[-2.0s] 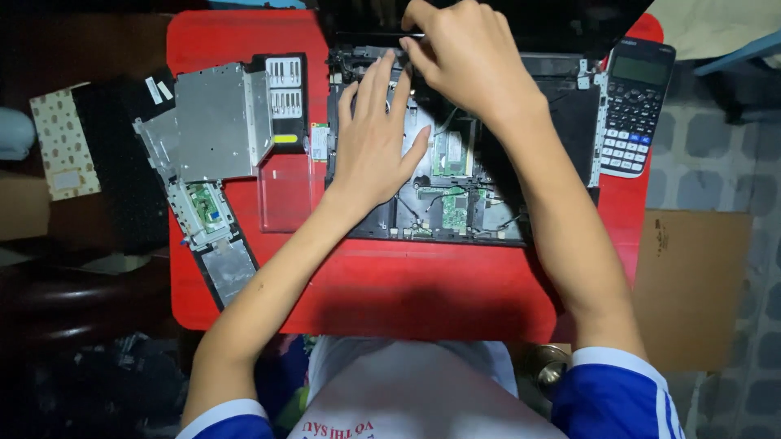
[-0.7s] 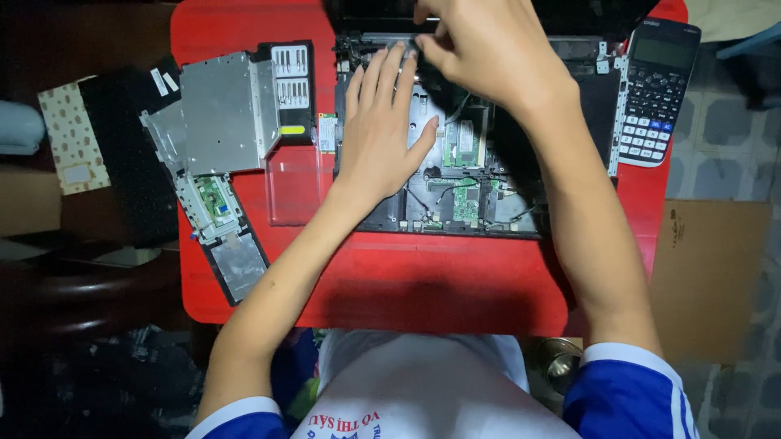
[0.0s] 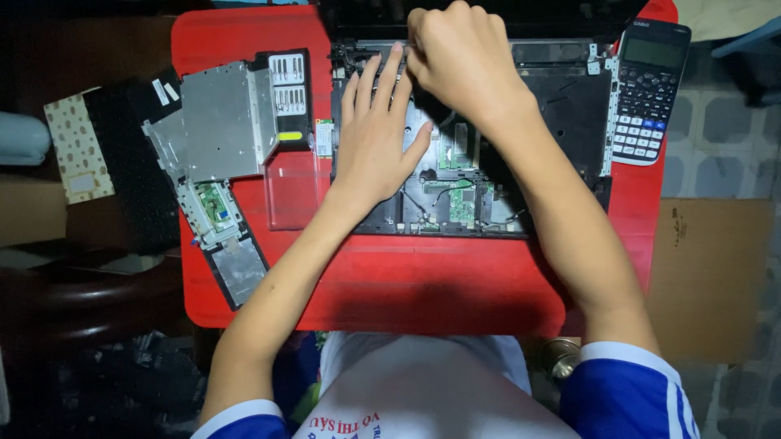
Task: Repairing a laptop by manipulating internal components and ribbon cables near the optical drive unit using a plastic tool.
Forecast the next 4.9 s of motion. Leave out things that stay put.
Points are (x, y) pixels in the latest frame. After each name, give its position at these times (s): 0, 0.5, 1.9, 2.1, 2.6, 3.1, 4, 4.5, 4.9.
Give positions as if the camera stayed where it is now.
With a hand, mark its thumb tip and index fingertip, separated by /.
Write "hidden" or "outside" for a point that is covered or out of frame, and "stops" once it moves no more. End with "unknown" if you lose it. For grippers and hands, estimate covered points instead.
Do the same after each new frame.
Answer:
slim silver screwdriver: (409, 46) (414, 42) (413, 35) (411, 34) (410, 36) (418, 32) (431, 45) (418, 102) (421, 104)
left hand: (431, 121)/(410, 72) (430, 120)/(412, 60) (431, 119)/(410, 65) (430, 120)/(409, 65) (428, 120)/(410, 65) (430, 120)/(410, 65) (421, 115)/(415, 74) (420, 125)/(406, 108) (422, 119)/(413, 118)
right hand: (420, 47)/(430, 44) (428, 45)/(438, 49) (419, 46)/(431, 46) (417, 46)/(430, 48) (424, 45)/(428, 49) (420, 40)/(434, 44) (430, 54)/(450, 56) (443, 108)/(459, 118) (436, 109)/(461, 118)

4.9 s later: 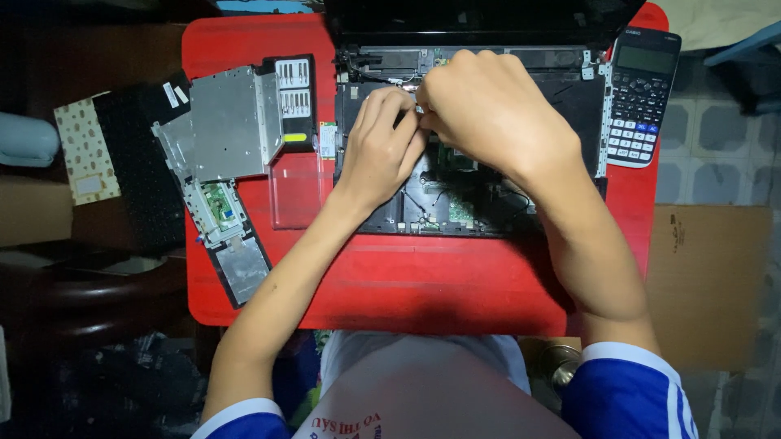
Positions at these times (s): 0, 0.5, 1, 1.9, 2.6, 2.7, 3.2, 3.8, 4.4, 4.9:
slim silver screwdriver: (420, 107) (467, 85) (428, 103) (436, 94) (434, 96) (434, 96) (447, 91) (456, 81) (432, 97) (475, 67)
right hand: (435, 112)/(458, 121) (481, 96)/(493, 90) (433, 114)/(438, 97) (430, 105)/(423, 82) (426, 109)/(422, 88) (428, 108)/(424, 90) (436, 106)/(433, 79) (440, 98)/(439, 68) (429, 107)/(428, 92) (453, 88)/(450, 60)

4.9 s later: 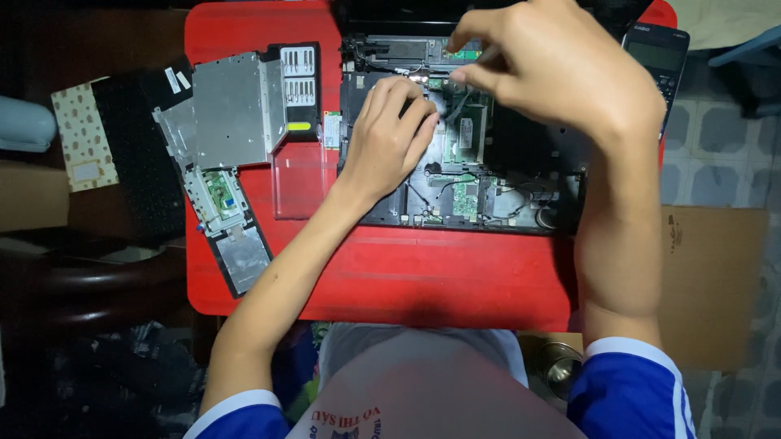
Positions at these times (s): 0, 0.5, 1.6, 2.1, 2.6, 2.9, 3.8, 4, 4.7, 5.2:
slim silver screwdriver: (484, 59) (467, 35) (456, 33) (461, 29) (460, 26) (461, 29) (451, 27) stops
left hand: (434, 113)/(429, 110) (442, 117)/(423, 57) (439, 116)/(421, 61) stops
right hand: (461, 80)/(459, 51) (449, 45)/(460, 43) (453, 33)/(438, 6) (451, 32)/(462, 13) (440, 26)/(449, 22) (453, 36)/(436, 5) (433, 24)/(432, 7) (441, 21)/(454, 20) (434, 21)/(437, 9) (439, 25)/(434, 10)

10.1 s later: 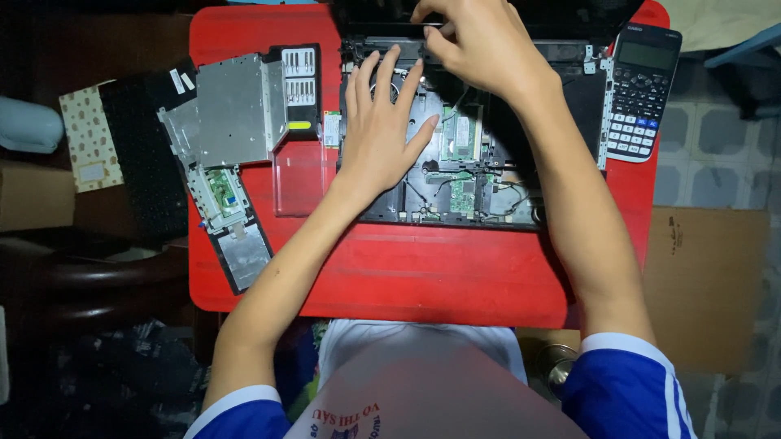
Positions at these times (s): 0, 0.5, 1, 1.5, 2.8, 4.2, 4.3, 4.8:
right hand: (433, 31)/(421, 18) (435, 36)/(421, 24) (423, 36)/(415, 26) (438, 36)/(423, 22) stops

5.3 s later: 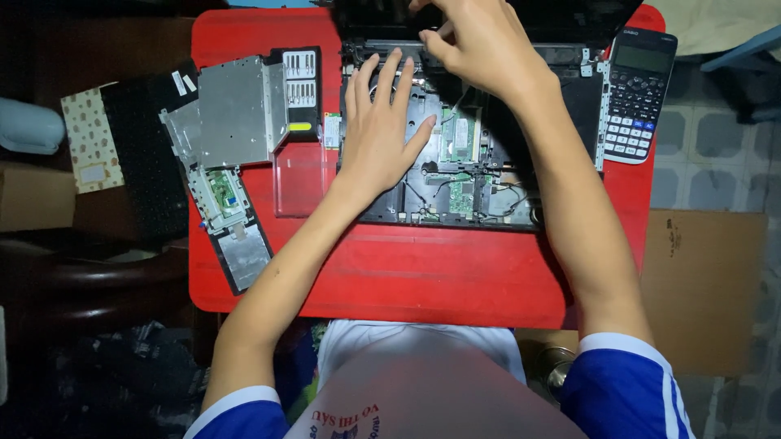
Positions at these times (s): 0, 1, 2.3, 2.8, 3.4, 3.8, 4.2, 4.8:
slim silver screwdriver: (444, 29) (442, 28) (443, 30) (442, 31) (444, 29) (487, 20) (525, 20) (484, 40)
right hand: (430, 33)/(418, 7) (441, 39)/(417, 6) (439, 37)/(418, 10) (436, 38)/(416, 10) (444, 39)/(433, 20) (478, 35)/(485, 38) (508, 28)/(508, 34) (493, 45)/(480, 27)

